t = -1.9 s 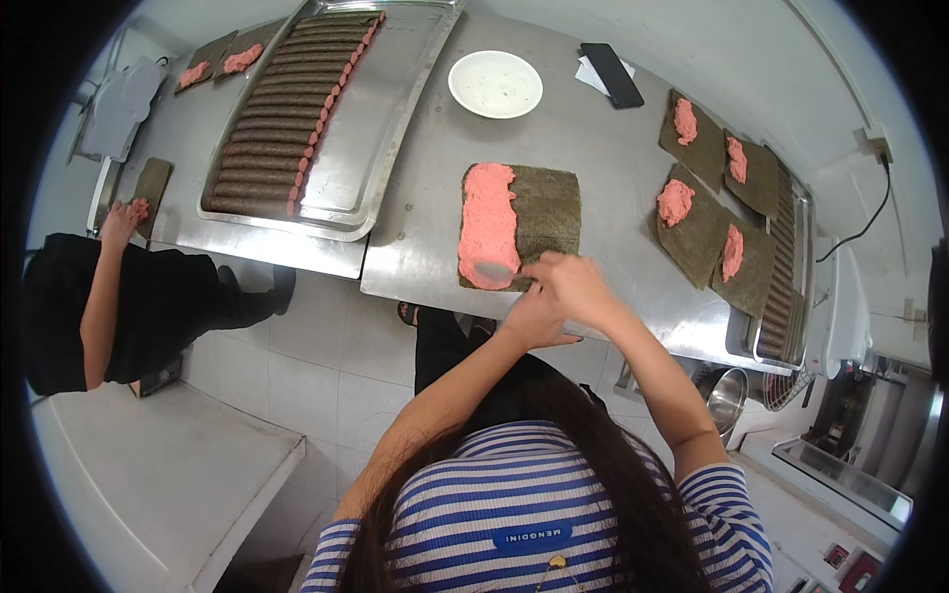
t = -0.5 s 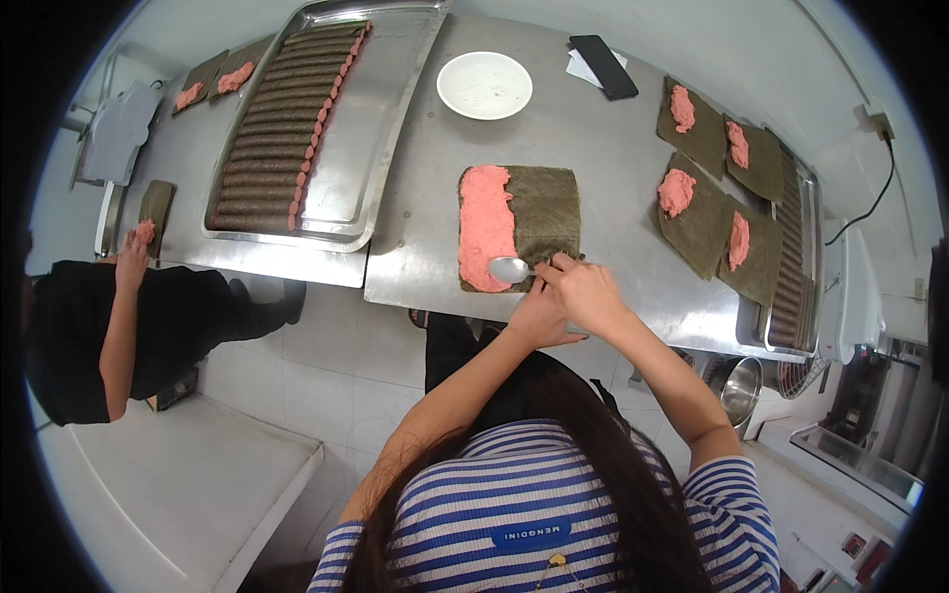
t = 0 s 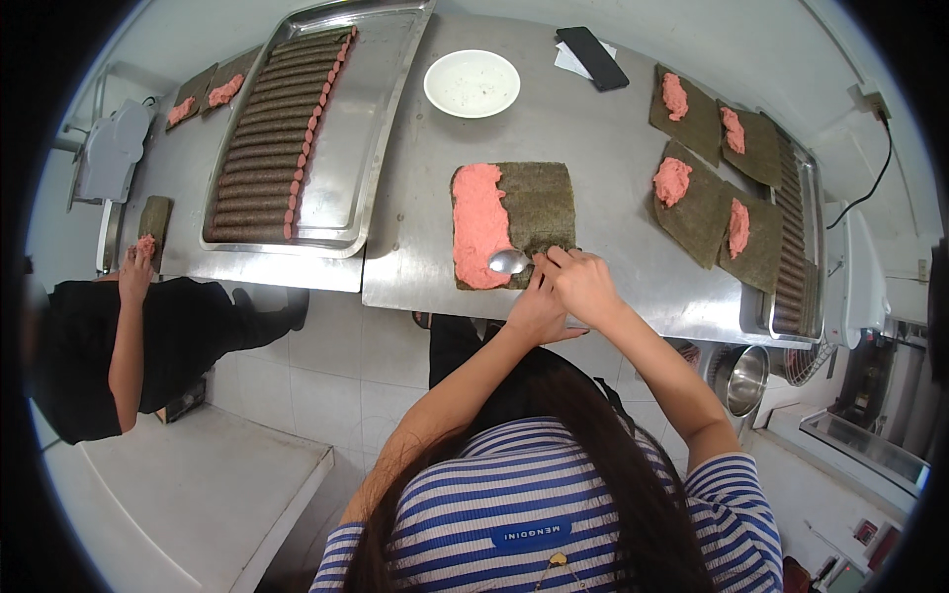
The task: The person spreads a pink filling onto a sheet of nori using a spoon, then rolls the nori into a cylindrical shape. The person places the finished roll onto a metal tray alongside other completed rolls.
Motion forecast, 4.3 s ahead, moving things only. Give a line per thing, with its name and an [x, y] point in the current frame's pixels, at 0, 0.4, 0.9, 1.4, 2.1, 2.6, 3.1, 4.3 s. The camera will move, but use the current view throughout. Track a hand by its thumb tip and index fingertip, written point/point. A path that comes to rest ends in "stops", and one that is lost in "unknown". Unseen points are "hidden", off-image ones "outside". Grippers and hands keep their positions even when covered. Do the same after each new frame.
metal spoon: [516, 262] [509, 226] [502, 187] [516, 176] [482, 218] [515, 179] [516, 208] [514, 267]
left hand: [582, 334]/[582, 274] [580, 332]/[572, 272] [582, 331]/[574, 270] [582, 331]/[576, 266] [585, 331]/[579, 265] [584, 331]/[578, 265] [581, 332]/[572, 269] [576, 307]/[579, 261]
right hand: [552, 277]/[543, 261] [545, 245]/[535, 227] [538, 205]/[528, 190] [546, 185]/[541, 180] [520, 200]/[504, 198] [546, 190]/[531, 190] [545, 220]/[535, 220] [544, 305]/[546, 287]

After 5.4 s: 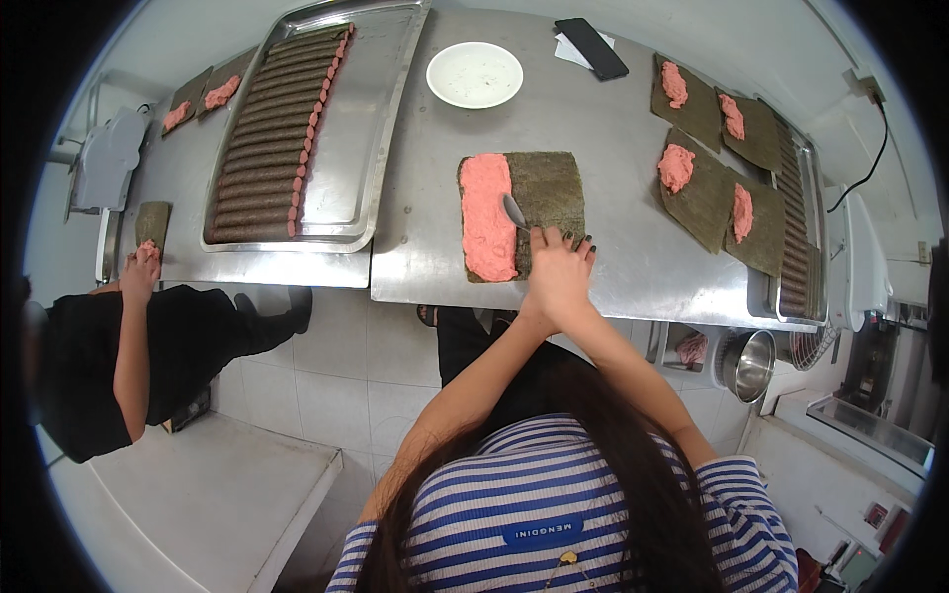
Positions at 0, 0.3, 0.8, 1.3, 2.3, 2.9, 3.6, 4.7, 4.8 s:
metal spoon: [517, 216] [480, 221] [499, 228] [501, 223] [500, 164] [488, 161] [493, 154] [498, 265] [499, 267]
left hand: [589, 298]/[592, 247] [586, 291]/[585, 248] [593, 317]/[587, 264] [595, 320]/[585, 258] [593, 321]/[587, 253] [594, 321]/[587, 254] [593, 323]/[584, 259] [596, 314]/[590, 260] [595, 309]/[589, 256]
right hand: [544, 252]/[545, 230] [520, 250]/[512, 227] [541, 240]/[523, 224] [544, 219]/[525, 213] [539, 162]/[522, 157] [523, 160]/[508, 156] [524, 173]/[518, 167] [537, 257]/[524, 246] [538, 263]/[525, 251]

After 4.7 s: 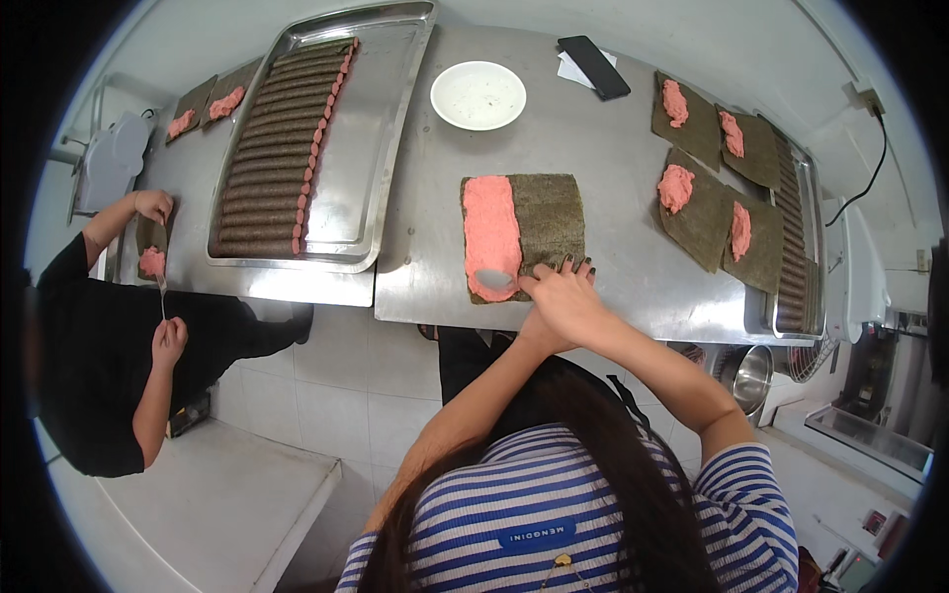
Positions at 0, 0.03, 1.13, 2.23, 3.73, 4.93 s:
metal spoon: [503, 280] [504, 282] [511, 285] [536, 286] [518, 282] [517, 241]
left hand: [597, 329]/[592, 275] [596, 324]/[592, 272] [594, 314]/[593, 267] [598, 329]/[595, 271] [580, 303]/[588, 265] [593, 334]/[589, 281]
right hand: [540, 273]/[528, 262] [542, 279]/[529, 267] [538, 274]/[549, 265] [570, 292]/[570, 283] [549, 309]/[540, 291] [551, 258]/[542, 248]

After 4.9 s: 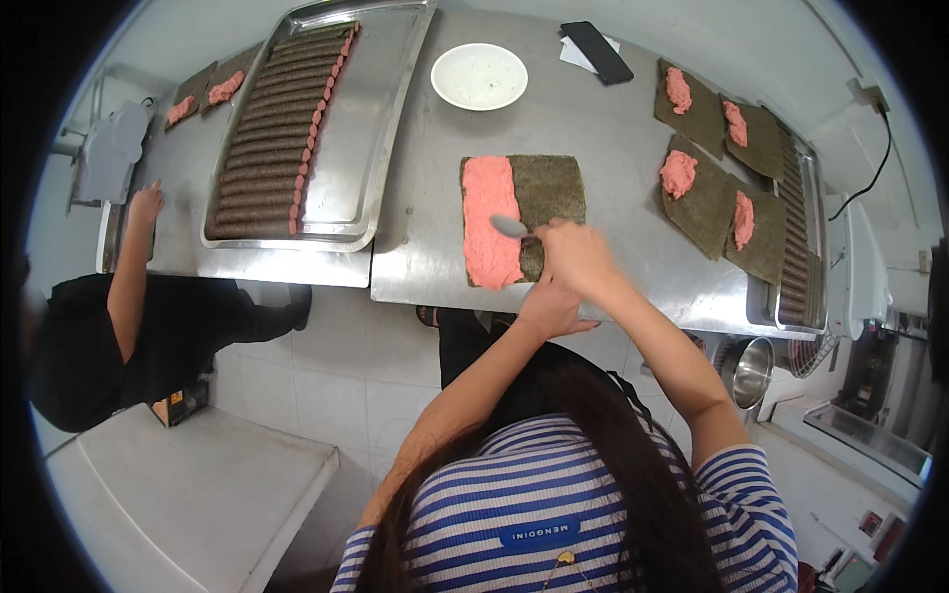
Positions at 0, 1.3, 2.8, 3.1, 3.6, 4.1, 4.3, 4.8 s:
metal spoon: [516, 228] [493, 230] [515, 175] [498, 247] [495, 240] [485, 155] [485, 176] [488, 148]
right hand: [550, 246]/[541, 236] [533, 239]/[519, 233] [547, 194]/[545, 188] [532, 263]/[523, 247] [531, 236]/[518, 229] [521, 158]/[509, 155] [517, 170]/[507, 167] [522, 155]/[517, 154]

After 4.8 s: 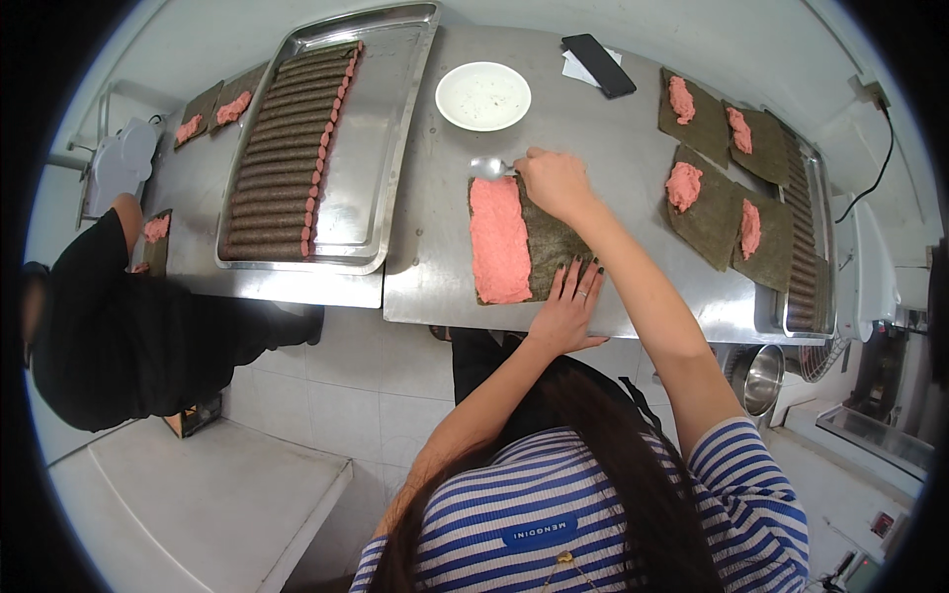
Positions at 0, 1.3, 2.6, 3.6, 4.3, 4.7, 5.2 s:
metal spoon: [495, 168] [519, 271] [509, 197] [479, 191] [539, 180] [536, 215] [538, 298]
right hand: [529, 174]/[524, 173] [555, 282]/[550, 275] [540, 195]/[531, 195] [510, 204]/[505, 201] [575, 197]/[567, 192] [565, 235]/[560, 231] [564, 320]/[563, 309]

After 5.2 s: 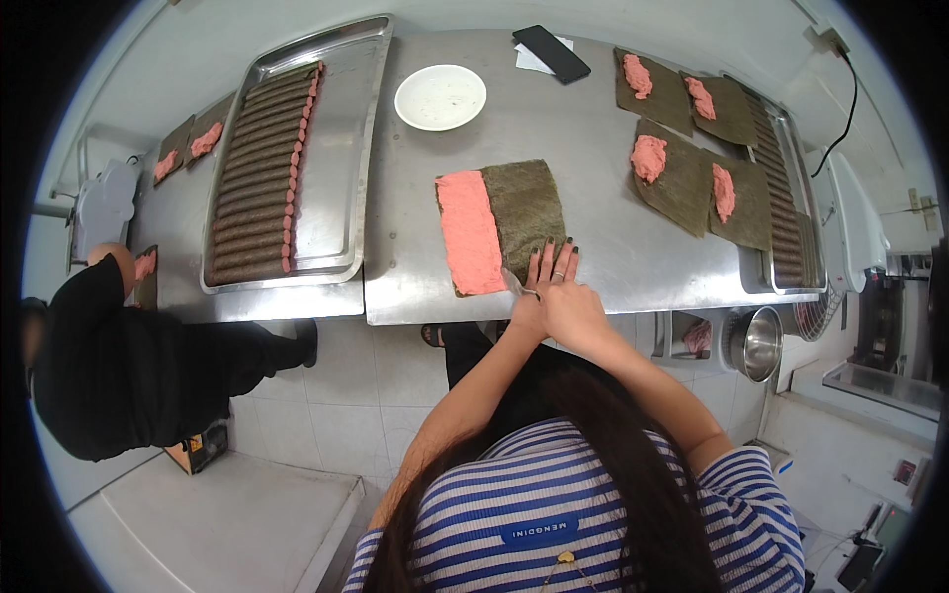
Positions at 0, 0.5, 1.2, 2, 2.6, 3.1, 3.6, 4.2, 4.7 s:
metal spoon: [517, 286] [535, 267] [520, 284] [502, 266] [479, 265] [471, 212] [494, 229] [501, 268] [478, 276]
left hand: [570, 290]/[570, 252] [577, 307]/[576, 263] [569, 327]/[583, 296] unknown
right hand: [546, 304]/[544, 294] [566, 290]/[558, 283] [529, 307]/[538, 288] [515, 295]/[525, 283] [512, 297]/[513, 275] [494, 249]/[492, 224] [519, 245]/[524, 243] [528, 308]/[527, 288] [506, 313]/[504, 295]

